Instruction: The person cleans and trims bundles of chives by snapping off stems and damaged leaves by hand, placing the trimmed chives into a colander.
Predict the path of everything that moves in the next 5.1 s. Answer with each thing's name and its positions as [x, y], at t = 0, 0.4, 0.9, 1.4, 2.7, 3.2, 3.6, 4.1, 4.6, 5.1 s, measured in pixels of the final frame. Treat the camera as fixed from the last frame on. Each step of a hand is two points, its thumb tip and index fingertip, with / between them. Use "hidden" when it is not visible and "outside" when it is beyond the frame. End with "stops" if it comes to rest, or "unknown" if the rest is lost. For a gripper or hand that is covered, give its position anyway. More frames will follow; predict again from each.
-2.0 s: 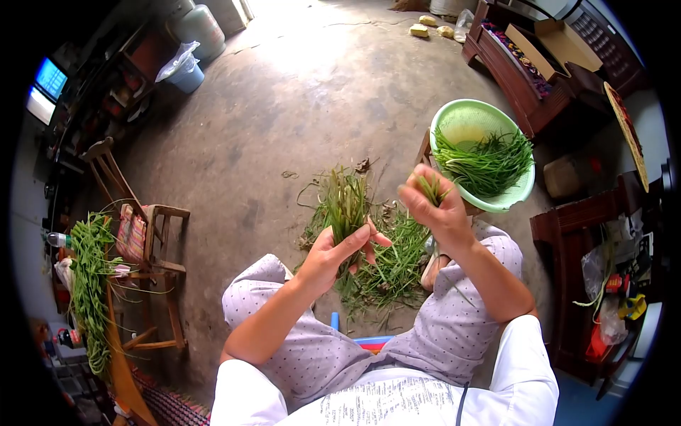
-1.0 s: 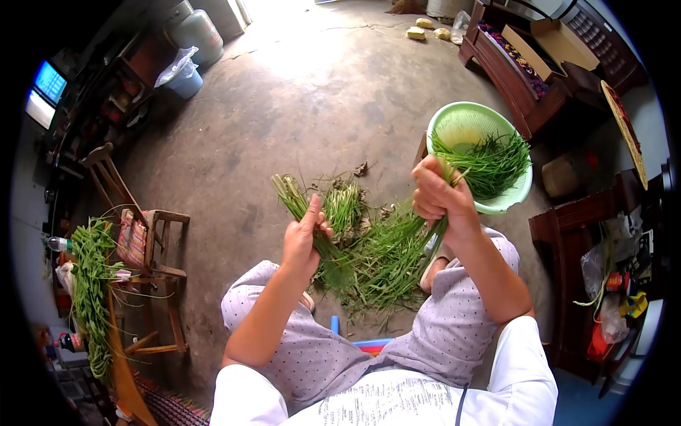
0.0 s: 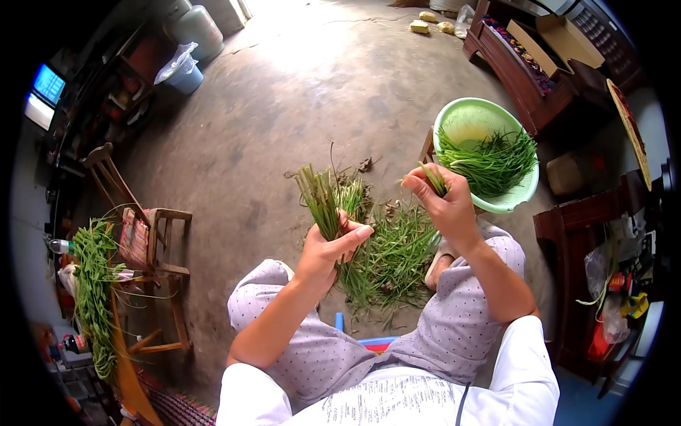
bunch of untrimmed chives: [327, 218] [342, 222] [346, 224] [338, 223] [358, 229] [339, 243] [251, 269] [206, 254] [301, 222] [317, 220]
small bunch of trimmed chives: [438, 190] [417, 210] [420, 212] [440, 200] [421, 206] [479, 180] [477, 181] [458, 168] [419, 197] [413, 199]
left hand: [366, 230]/[346, 224] [377, 235]/[361, 226] [373, 234]/[363, 225] [368, 234]/[357, 223] [373, 236]/[385, 249] [341, 267]/[345, 274] [208, 278]/[226, 266] [165, 245]/[154, 208] [334, 216]/[328, 216] [356, 222]/[340, 217]
right hand: [407, 179]/[408, 181] [382, 219]/[378, 220] [388, 222]/[384, 219] [411, 195]/[406, 190] [385, 208]/[383, 209] [478, 143]/[476, 138] [469, 137]/[466, 140] [437, 146]/[440, 147] [391, 179]/[386, 180] [374, 199]/[375, 196]

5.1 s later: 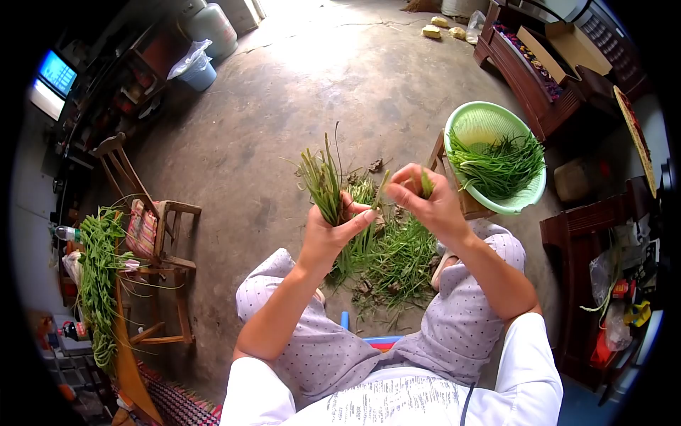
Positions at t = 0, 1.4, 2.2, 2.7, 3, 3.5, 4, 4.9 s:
bunch of untrimmed chives: [332, 210] [351, 214] [349, 216] [350, 216] [347, 216] [333, 213] [332, 214] [344, 215]
small bunch of trimmed chives: [426, 192] [426, 206] [446, 194] [437, 202] [443, 194] [428, 204] [418, 212] [433, 207]
left hand: [370, 213]/[355, 207] [380, 224]/[371, 223] [383, 230]/[372, 228] [382, 228]/[371, 224] [378, 227]/[367, 223] [371, 221]/[359, 210] [370, 217]/[356, 214] [378, 226]/[368, 213]
right hand: [388, 190]/[389, 188] [385, 215]/[391, 219] [410, 185]/[412, 198] [393, 208]/[394, 206] [405, 188]/[403, 192] [392, 204]/[389, 204] [390, 217]/[390, 211] [395, 217]/[395, 217]

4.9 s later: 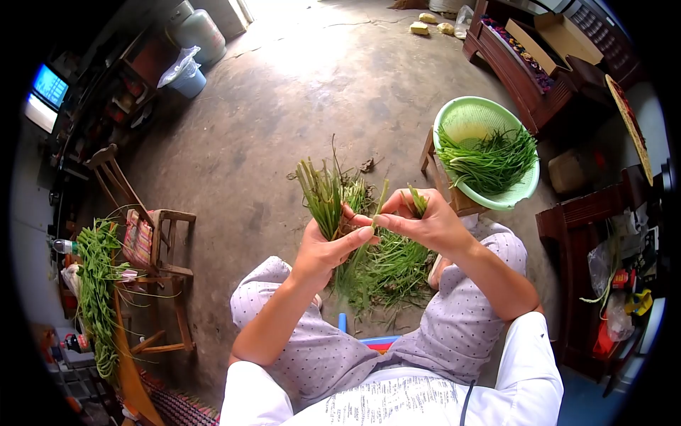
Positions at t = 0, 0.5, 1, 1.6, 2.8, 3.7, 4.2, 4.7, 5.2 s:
bunch of untrimmed chives: [330, 219] [330, 221] [330, 221] [325, 226] [324, 225] [325, 228] [329, 228] [338, 224] [346, 230]
small bunch of trimmed chives: [419, 208] [417, 210] [413, 215] [441, 197] [424, 206] [438, 207] [438, 202] [441, 198] [458, 190]
left hand: [364, 230]/[354, 216] [363, 227]/[353, 218] [362, 227]/[352, 216] [352, 231]/[345, 220] [363, 234]/[350, 219] [351, 232]/[346, 219] [354, 233]/[351, 218] [347, 222]/[367, 234] [359, 235]/[368, 251]
right hand: [381, 220]/[382, 219] [381, 218]/[382, 214] [383, 220]/[383, 216] [407, 195]/[409, 189] [381, 216]/[384, 217] [399, 209]/[398, 194] [405, 197]/[395, 194] [411, 176]/[420, 195] [441, 150]/[432, 147]

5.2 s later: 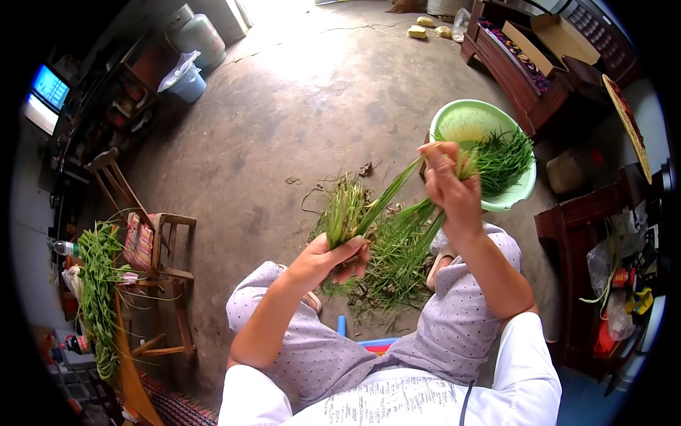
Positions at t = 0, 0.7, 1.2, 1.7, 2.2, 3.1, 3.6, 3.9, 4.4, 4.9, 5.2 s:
bunch of untrimmed chives: [340, 232] [282, 234] [313, 218] [314, 222] [326, 230] [324, 230] [325, 230] [323, 229] [323, 227] [310, 220] [316, 222]
small bunch of trimmed chives: [450, 192] [427, 196] [398, 207] [420, 190] [408, 207] [399, 219] [419, 198] [422, 200] [420, 206] [402, 216] [394, 220]
left hand: [353, 237]/[363, 253] [290, 214]/[285, 212] [352, 216]/[336, 214] [350, 226]/[335, 220] [350, 226]/[340, 221] [344, 223]/[339, 221] [345, 226]/[342, 220] [344, 227]/[341, 221] [357, 235]/[343, 222] [342, 220]/[329, 211] [344, 218]/[333, 212]
right hand: [432, 153]/[424, 150] [397, 169]/[394, 174] [362, 208]/[362, 207] [386, 190]/[387, 179] [369, 212]/[367, 209] [371, 217]/[367, 207] [390, 191]/[388, 184] [391, 196]/[395, 191] [384, 197]/[374, 200] [366, 221]/[368, 224] [363, 217]/[368, 216]

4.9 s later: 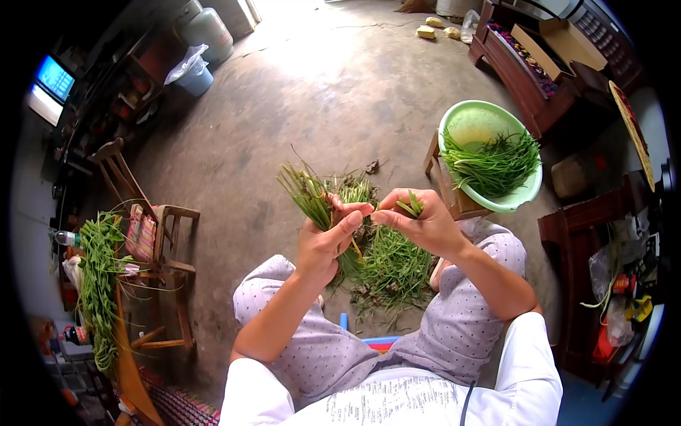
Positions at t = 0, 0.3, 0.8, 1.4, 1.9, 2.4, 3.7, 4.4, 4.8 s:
bunch of untrimmed chives: [321, 213] [328, 215] [340, 221] [332, 227] [343, 222] [353, 219] [294, 221] [333, 211] [334, 213]
small bunch of trimmed chives: [414, 211] [407, 215] [436, 194] [424, 208] [462, 185] [428, 201] [463, 194] [414, 198] [429, 191]
left hand: [354, 214]/[341, 204] [357, 212]/[345, 205] [343, 217]/[371, 231] [325, 224]/[358, 250] [349, 222]/[374, 242] [367, 220]/[386, 232] [287, 191]/[285, 177] [365, 210]/[367, 209] [363, 213]/[365, 214]
right hand: [379, 216]/[380, 218] [375, 211]/[380, 211] [415, 172]/[399, 187] [392, 197]/[382, 205] [440, 160]/[439, 153] [390, 202]/[390, 198] [491, 156]/[481, 156] [378, 199]/[376, 196] [391, 189]/[392, 190]

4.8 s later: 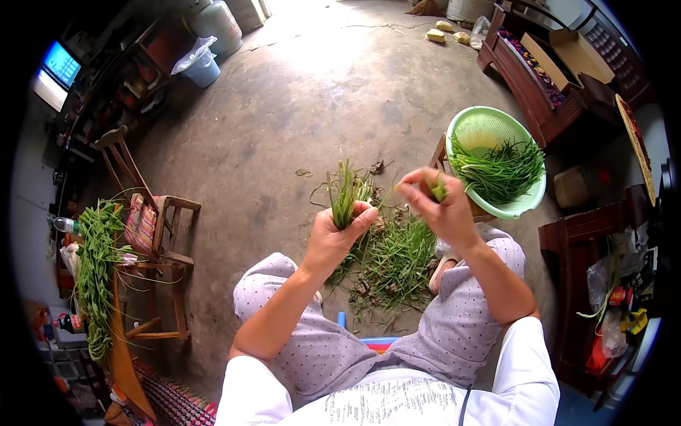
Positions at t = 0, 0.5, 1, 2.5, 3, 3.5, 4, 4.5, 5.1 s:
small bunch of trimmed chives: [438, 194] [427, 202] [423, 211] [420, 217] [433, 199] [427, 206] [424, 211] [429, 204] [424, 213]
right hand: [402, 190]/[402, 192] [392, 209]/[391, 208] [391, 206]/[390, 198] [390, 212]/[388, 205] [405, 195]/[405, 190] [392, 209]/[390, 205] [399, 203]/[399, 195] [393, 210]/[392, 203] [394, 211]/[391, 202]

